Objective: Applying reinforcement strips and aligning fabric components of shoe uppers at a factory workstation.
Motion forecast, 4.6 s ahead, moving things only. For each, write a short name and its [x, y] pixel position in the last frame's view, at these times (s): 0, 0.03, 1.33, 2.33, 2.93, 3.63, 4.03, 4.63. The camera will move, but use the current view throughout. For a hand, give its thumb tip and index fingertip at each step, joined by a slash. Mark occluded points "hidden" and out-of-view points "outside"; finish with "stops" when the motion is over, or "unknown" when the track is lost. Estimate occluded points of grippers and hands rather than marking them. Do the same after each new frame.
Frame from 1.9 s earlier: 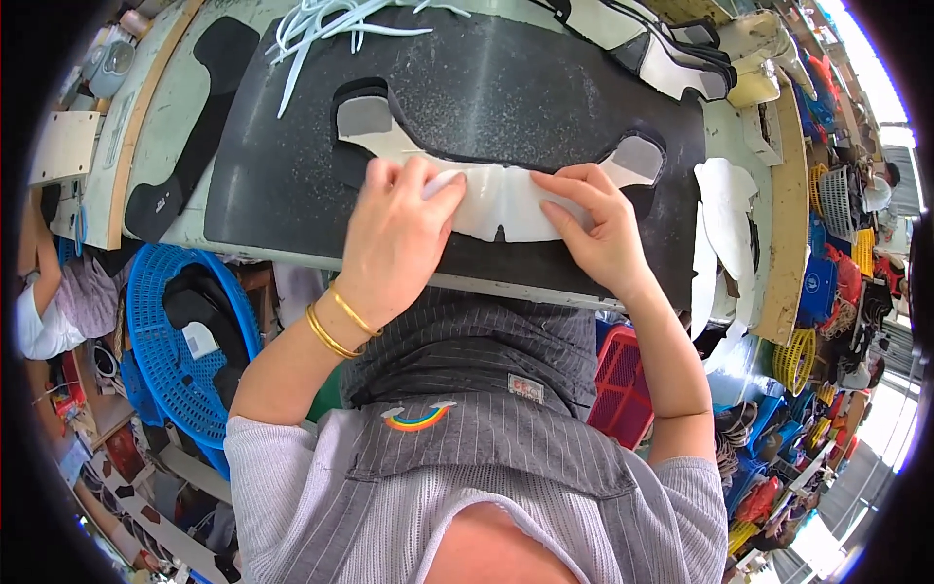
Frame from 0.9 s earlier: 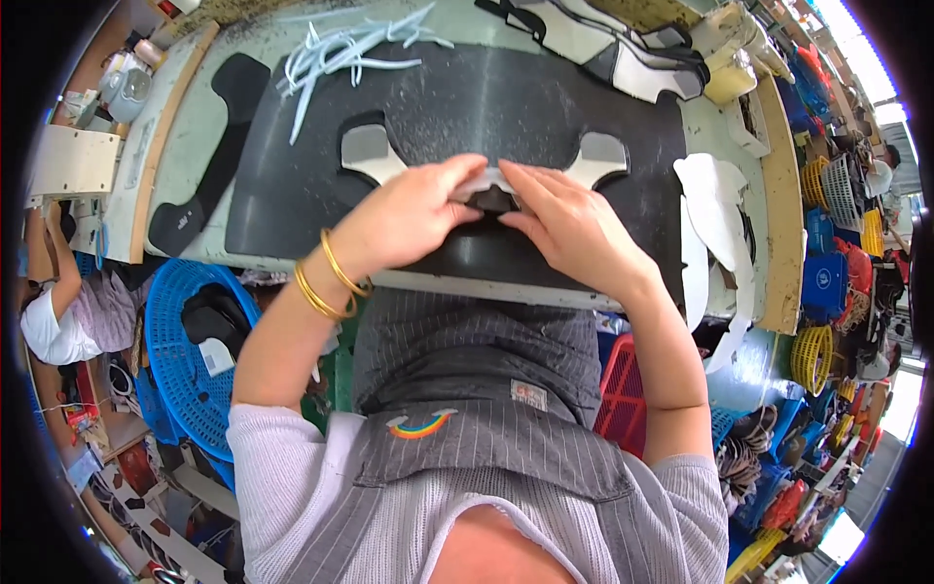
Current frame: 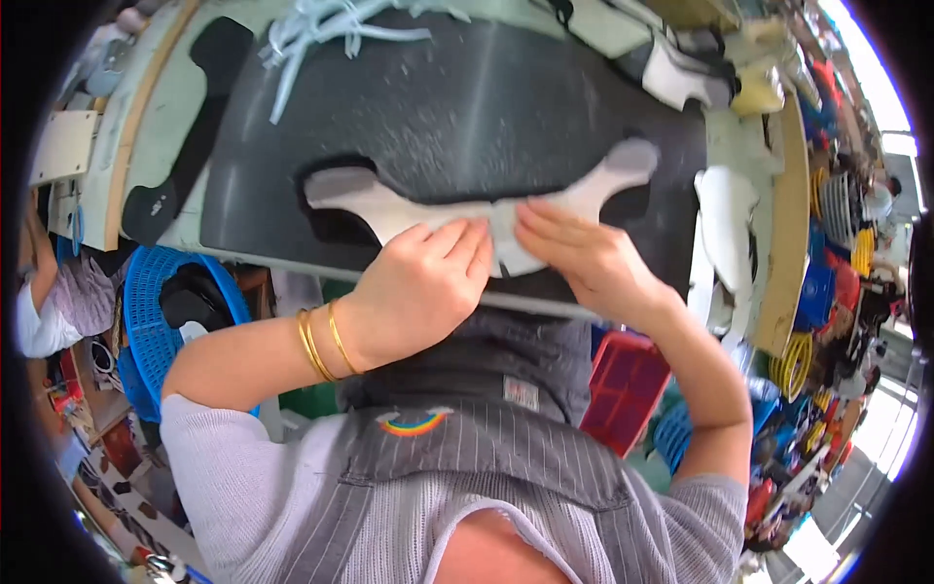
black shoe upper with cream and grey backing: [496, 234] [497, 233] [464, 215] [465, 205] [520, 281] [511, 282] stops
white notched reinforcement piece: [502, 237] [502, 234] [464, 218] [470, 210] [520, 289] [547, 286] [548, 284] [490, 287]
light blue foam strip: hidden hidden hidden [785, 337] [518, 333] [466, 300] [466, 300] [511, 272]
left hand: [456, 274]/[478, 242] [459, 273]/[481, 242] [334, 39]/[341, 33] [454, 299]/[481, 230] [456, 326]/[457, 274] [434, 304]/[424, 252] [431, 305]/[418, 252] [451, 347]/[440, 249]
right hand: [557, 263]/[523, 228] [556, 261]/[526, 228] [446, 49]/[446, 44] [794, 329]/[794, 309] [480, 284]/[491, 274] [439, 262]/[455, 254] [440, 261]/[458, 258] [517, 286]/[518, 262]

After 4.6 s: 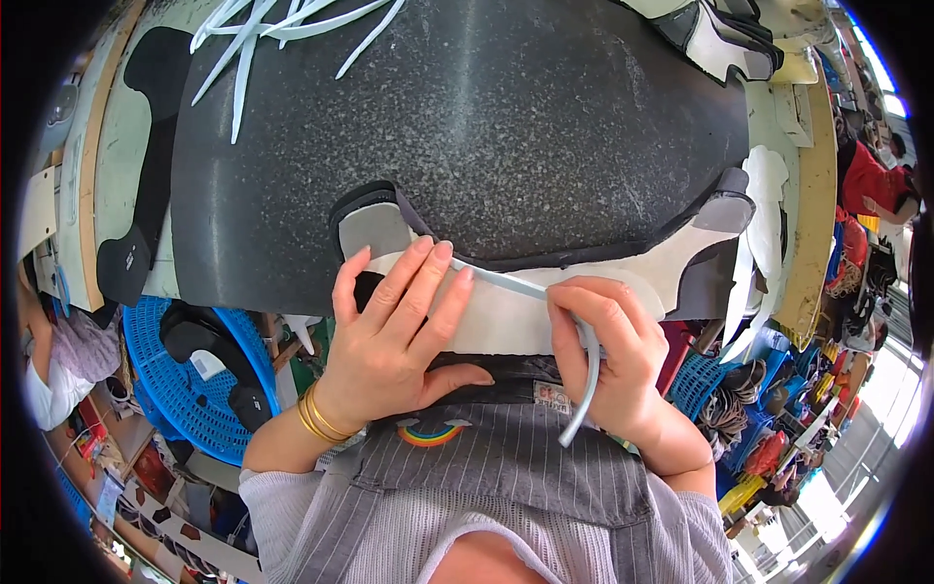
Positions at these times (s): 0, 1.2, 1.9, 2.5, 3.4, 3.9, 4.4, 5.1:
black shoe upper with cream and grey backing: [547, 307] [554, 298] [567, 291] [542, 297] [523, 257] [526, 280] [518, 292] [526, 272]
white notched reinforcement piece: [525, 318] [499, 308] [517, 297] [506, 302] [530, 268] hidden hidden hidden
light blue foam strip: [547, 295] [548, 264] [557, 257] [545, 259] hidden hidden hidden hidden
left hand: [484, 378]/[460, 275] [608, 366]/[587, 278] [632, 369]/[625, 280] [610, 334]/[646, 258] [504, 341]/[537, 312] [479, 275]/[493, 247] [473, 295]/[486, 262] [565, 351]/[564, 304]
right hand: [555, 311]/[558, 289] [611, 263]/[623, 252] [659, 257]/[665, 249] [655, 223]/[677, 219] [564, 257]/[555, 228] [574, 293]/[572, 253] [564, 302]/[555, 272] [597, 335]/[609, 306]

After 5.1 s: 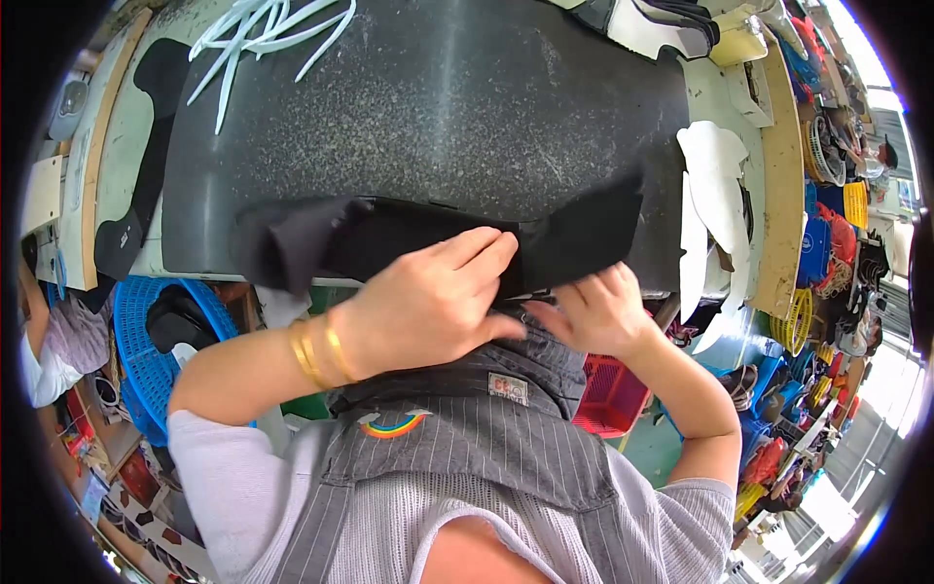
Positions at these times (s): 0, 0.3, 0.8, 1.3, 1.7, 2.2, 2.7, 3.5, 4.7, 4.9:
black shoe upper with cream and grey backing: [460, 245] [447, 244] [429, 243] [444, 257] [448, 256] [443, 258] [431, 261] [469, 233] [487, 231] [486, 233]
left hand: [496, 317]/[489, 267] [506, 275]/[520, 237] [526, 230]/[526, 214] [537, 280]/[556, 241] [547, 285]/[566, 242] [546, 280]/[563, 233] [556, 288]/[587, 215] [407, 345]/[417, 328] [346, 197]/[339, 190] [345, 196]/[329, 176]
right hand: [540, 310]/[548, 278] [529, 303]/[537, 253] [535, 282]/[552, 221] [583, 212]/[585, 206] [585, 213]/[586, 192] [565, 196]/[580, 186] [586, 187]/[599, 180] [424, 326]/[429, 226] [417, 229]/[430, 220] [414, 243]/[420, 229]

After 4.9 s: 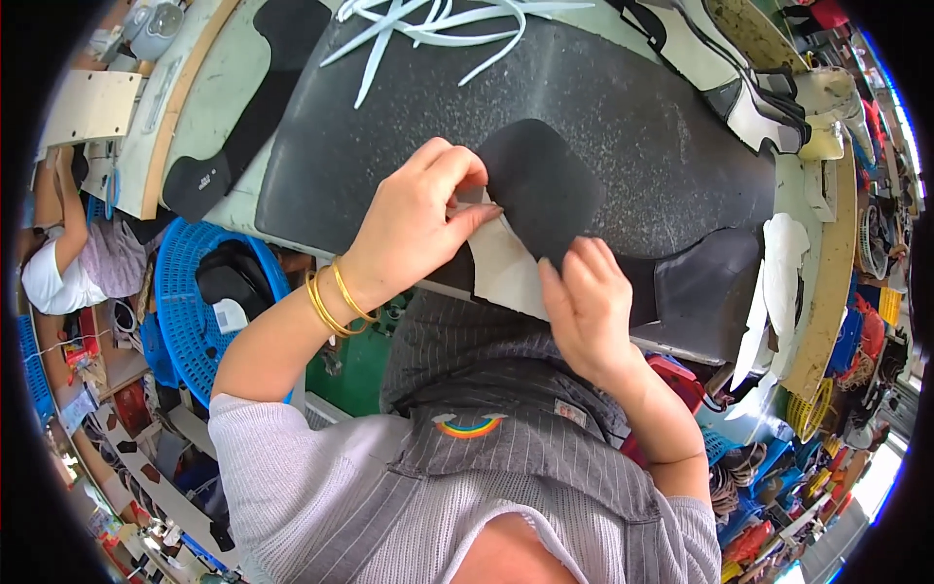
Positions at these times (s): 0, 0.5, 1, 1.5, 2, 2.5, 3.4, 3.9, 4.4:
black shoe upper with cream and grey backing: [606, 280] [585, 278] [586, 278] [591, 285] [590, 286] [588, 285] [584, 274] [553, 281] [581, 287]
left hand: [485, 211]/[475, 187] [458, 198]/[457, 186] [486, 160]/[462, 187] [476, 196]/[459, 179] [481, 203]/[484, 196] [475, 193]/[473, 181] [455, 184]/[435, 149] [468, 217]/[480, 187] [513, 313]/[542, 277]
right hand: [543, 274]/[552, 263] [498, 312]/[499, 227] [477, 311]/[483, 219] [476, 291]/[486, 223] [479, 291]/[486, 224] [476, 294]/[486, 217] [476, 303]/[483, 208] [480, 287]/[467, 237] [587, 337]/[577, 309]

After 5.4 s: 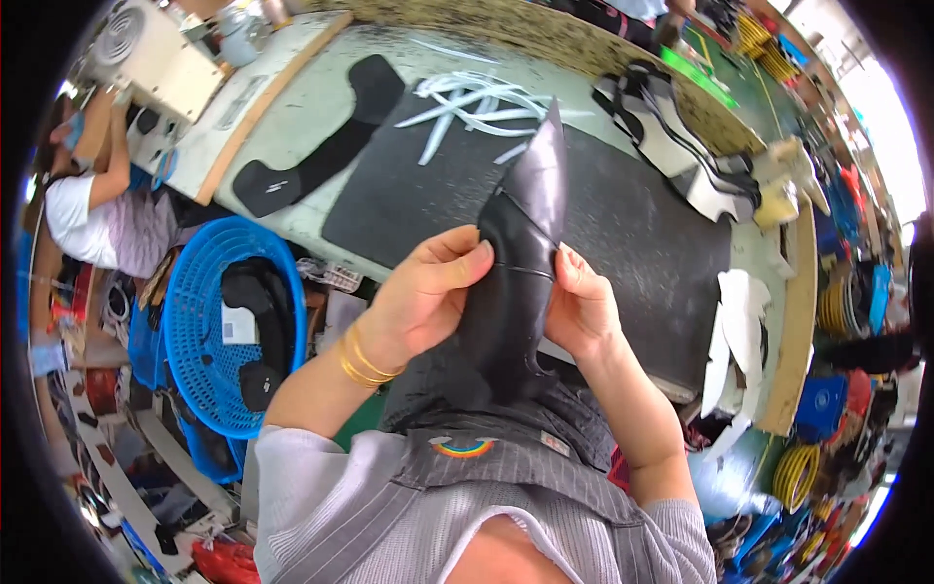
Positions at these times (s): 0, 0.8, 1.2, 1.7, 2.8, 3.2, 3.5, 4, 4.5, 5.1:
black shoe upper with cream and grey backing: [514, 270] [508, 260] [388, 169] [323, 138] stops
black shoe upper with cream and grey backing: [686, 175] [686, 175] [686, 175] [684, 177] [589, 273] stops
white notched reinforcement piece: hidden hidden hidden hidden [740, 286] [739, 307] [832, 289] [636, 376] [583, 279] [585, 286]
left hand: [479, 239]/[497, 234] [515, 303]/[486, 263] [360, 215]/[351, 182] [607, 173]/[620, 155] [706, 288]/[719, 269] [713, 310]/[722, 303] [713, 328]/[712, 307] [609, 372]/[619, 365] [549, 242]/[552, 233] [544, 273]/[568, 252]
right hand: [558, 249]/[529, 220] [532, 225]/[520, 220] [588, 205]/[564, 227] [674, 185]/[701, 170] [709, 301]/[713, 295] [740, 286]/[732, 285] [852, 309]/[848, 300] [650, 384]/[668, 354] [613, 286]/[610, 264] [610, 296]/[612, 271]

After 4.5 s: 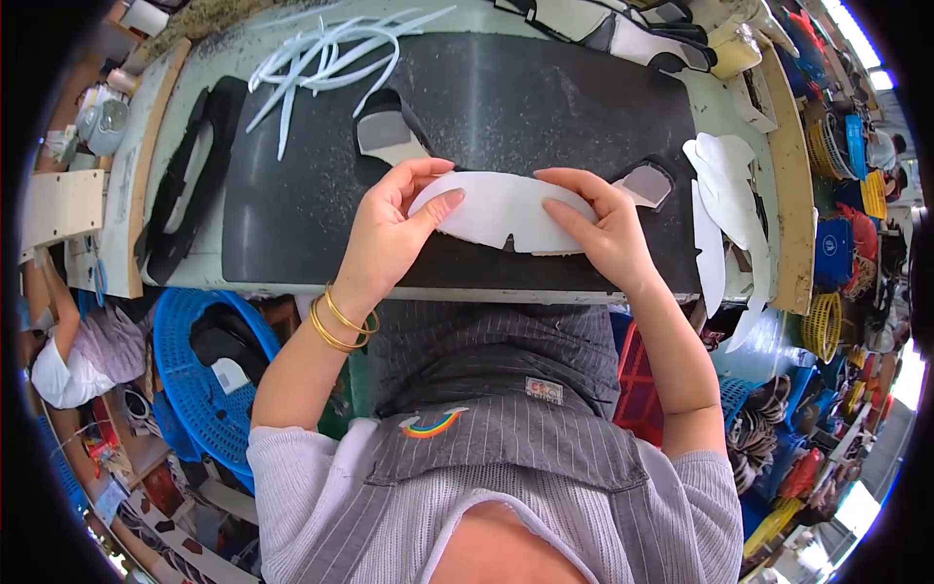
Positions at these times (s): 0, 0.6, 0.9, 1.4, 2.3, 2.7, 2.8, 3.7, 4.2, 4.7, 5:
black shoe upper with cream and grey backing: [508, 213] [508, 213] [520, 218] [522, 199] [523, 259] [518, 248] [521, 253] [504, 283] [521, 282] stops
white notched reinforcement piece: [508, 209] [514, 217] [523, 222] [523, 189] [537, 256] [528, 247] [530, 252] [550, 276] [504, 289] [531, 288] [540, 287]
light blue foam strip: hidden hidden hidden hidden [393, 72] [702, 151] [740, 211] [482, 305] [514, 255] stops
left hand: [445, 184]/[451, 167] [459, 216]/[478, 183] [496, 258]/[525, 195] [487, 215]/[514, 178] [501, 301]/[508, 274] [500, 309]/[503, 269] [499, 313]/[503, 270] [437, 307]/[421, 273] [472, 347]/[447, 263] [502, 342]/[503, 274] [550, 351]/[525, 259]
right hand: [549, 205]/[540, 178] [551, 217]/[543, 187] [558, 221]/[546, 191] [550, 214]/[546, 179] [402, 70]/[429, 63] [723, 94]/[713, 78] [702, 180]/[711, 155] [454, 280]/[462, 268] [522, 270]/[524, 254] [569, 261]/[569, 248] [574, 254]/[578, 242]

